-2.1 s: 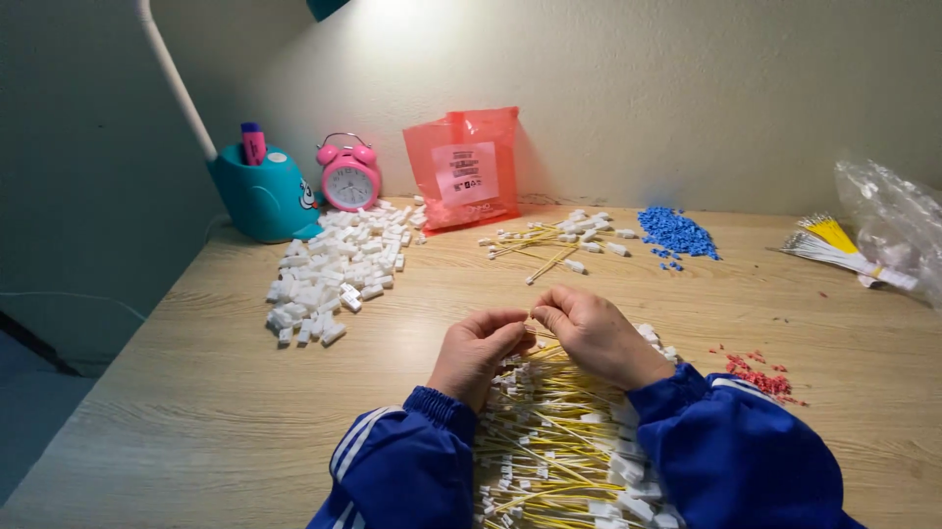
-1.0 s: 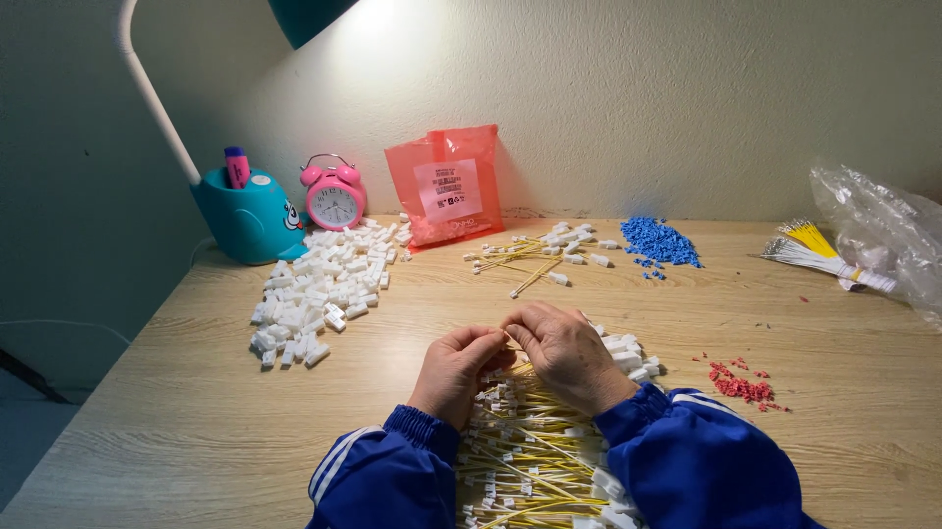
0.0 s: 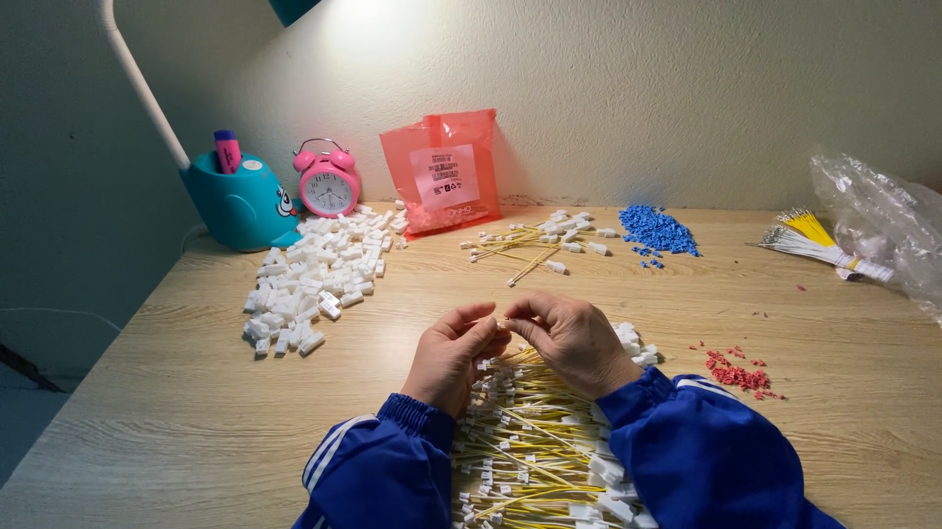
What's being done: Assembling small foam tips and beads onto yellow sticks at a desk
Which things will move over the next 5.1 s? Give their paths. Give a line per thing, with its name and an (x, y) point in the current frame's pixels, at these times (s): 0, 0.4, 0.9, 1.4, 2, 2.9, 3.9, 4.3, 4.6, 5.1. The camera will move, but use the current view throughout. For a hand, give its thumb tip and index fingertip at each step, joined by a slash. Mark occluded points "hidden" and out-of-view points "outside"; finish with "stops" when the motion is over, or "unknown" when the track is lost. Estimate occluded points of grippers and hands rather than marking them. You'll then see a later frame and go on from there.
yellow wire with white connectors: (536, 264) (536, 264) (536, 264) (536, 264) (536, 264) (532, 266) (527, 313) (522, 317) (536, 319) (535, 318)
right hand: (505, 319)/(501, 317) (505, 324)/(502, 326) (503, 330)/(504, 330) (500, 336)/(495, 331) (513, 340)/(509, 335) (544, 266)/(535, 263) (518, 317)/(539, 309) (518, 311)/(532, 316) (563, 294)/(567, 297) (703, 341)/(707, 343)

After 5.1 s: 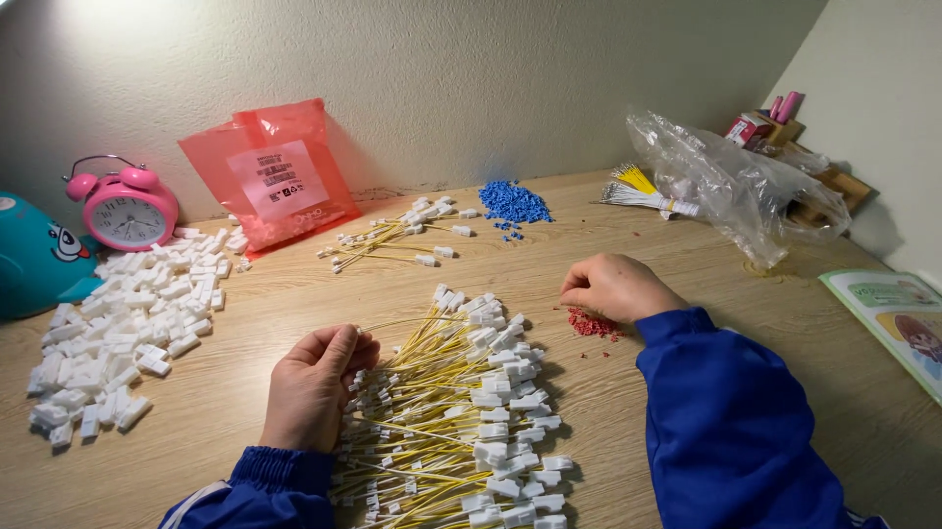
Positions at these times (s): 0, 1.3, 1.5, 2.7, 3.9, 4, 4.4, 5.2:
yellow wire with white connectors: (403, 317) (404, 324) (406, 323) (390, 348) (389, 355) stops
left hand: (351, 330)/(358, 335) (361, 331)/(362, 336) (365, 326)/(365, 330) (363, 328)/(356, 321) (366, 335)/(355, 320) stops
right hand: (563, 301)/(568, 302) (497, 297)/(501, 296) (436, 305)/(438, 299) (381, 345)/(378, 331) (368, 340)/(369, 337) (370, 341)/(370, 338) (368, 344)/(365, 344) (364, 345)/(367, 348)

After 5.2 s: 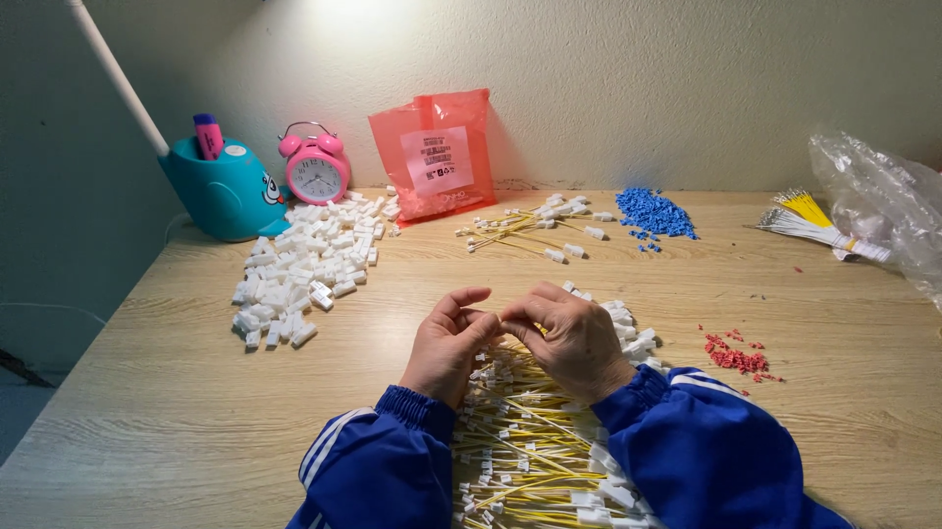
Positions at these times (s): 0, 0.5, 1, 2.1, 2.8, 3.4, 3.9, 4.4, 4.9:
yellow wire with white connectors: (523, 247) (523, 247) (523, 247) (527, 256) (542, 299) (549, 303) (549, 305) (528, 302) (528, 301)
left hand: (497, 319)/(485, 292) (502, 322)/(489, 288) (508, 327)/(499, 291) (493, 318)/(478, 287) (480, 298)/(486, 290) (482, 304)/(488, 294) (486, 302)/(490, 300) (474, 303)/(479, 305) (478, 304)/(481, 305)
right hand: (501, 320)/(503, 324) (517, 329)/(508, 327) (514, 336)/(512, 332) (561, 252)/(563, 259) (616, 312)/(606, 313) (615, 311)/(608, 305) (621, 297)/(612, 302) (693, 277)/(688, 285) (691, 323)/(701, 329)

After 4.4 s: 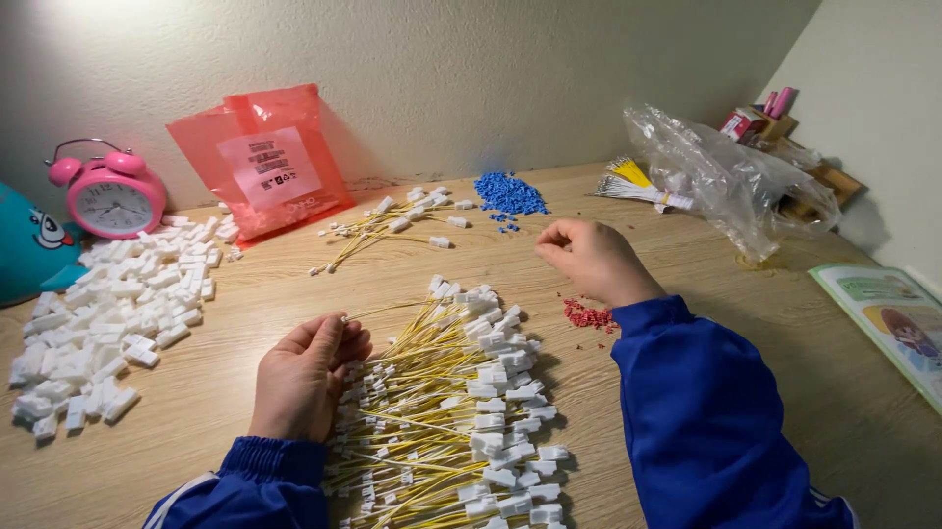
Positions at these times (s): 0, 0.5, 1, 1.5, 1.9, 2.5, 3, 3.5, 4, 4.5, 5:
yellow wire with white connectors: (397, 306) (397, 305) (399, 303) (396, 315) (383, 329) (379, 338) (379, 333) (378, 340) (372, 345) stops
left hand: (338, 320)/(345, 320) (342, 319)/(347, 320) (345, 315)/(348, 317) (357, 315)/(356, 312) (362, 315)/(363, 308) (360, 312)/(363, 312) (357, 315)/(359, 316) (352, 320)/(357, 321) (344, 319)/(336, 308) stops
right hand: (545, 252)/(543, 259) (555, 293)/(564, 297) (546, 275)/(549, 280) (381, 286)/(385, 296) (363, 304)/(360, 309) (352, 306)/(357, 310) (354, 311)/(355, 303) (349, 323)/(347, 311) (350, 321)/(347, 315) (351, 325)/(348, 319) (346, 326)/(347, 327)

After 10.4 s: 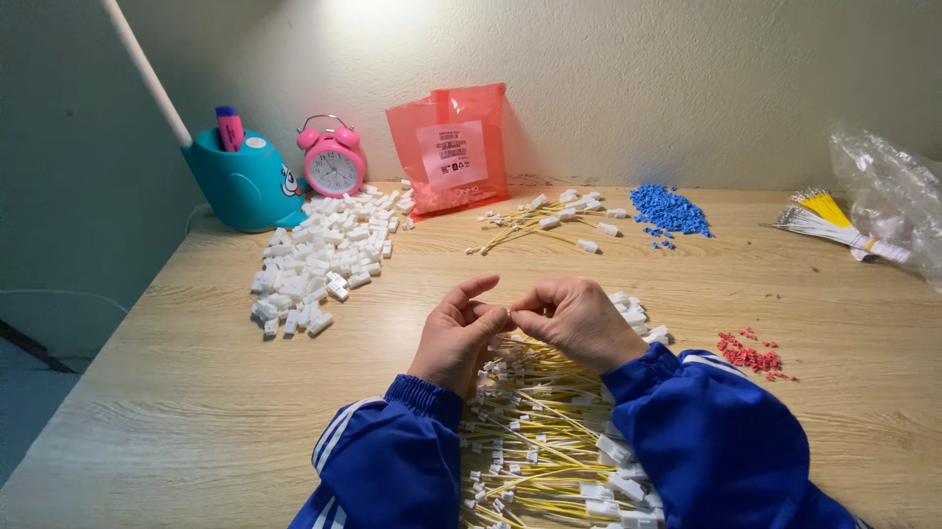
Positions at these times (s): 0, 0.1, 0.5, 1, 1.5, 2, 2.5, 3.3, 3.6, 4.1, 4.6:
yellow wire with white connectors: (514, 223) (514, 223) (514, 223) (505, 223) (550, 208) (545, 287) (542, 290) (536, 291) (547, 297) stops
left hand: (509, 313)/(493, 278) (506, 311)/(491, 275) (497, 312)/(491, 279) (496, 311)/(490, 281) (488, 291)/(489, 278) (494, 290)/(497, 280) (500, 293)/(504, 286) (501, 295)/(504, 296) (495, 300)/(497, 298) stops
right hand: (516, 320)/(510, 315) (513, 319)/(506, 316) (548, 239)/(543, 239) (506, 242)/(509, 238) (537, 209)/(532, 212) (544, 288)/(541, 296) (541, 292)/(541, 298) (538, 293)/(537, 296) (654, 262)/(653, 259) (732, 335)/(736, 340) (732, 390)/(729, 381)

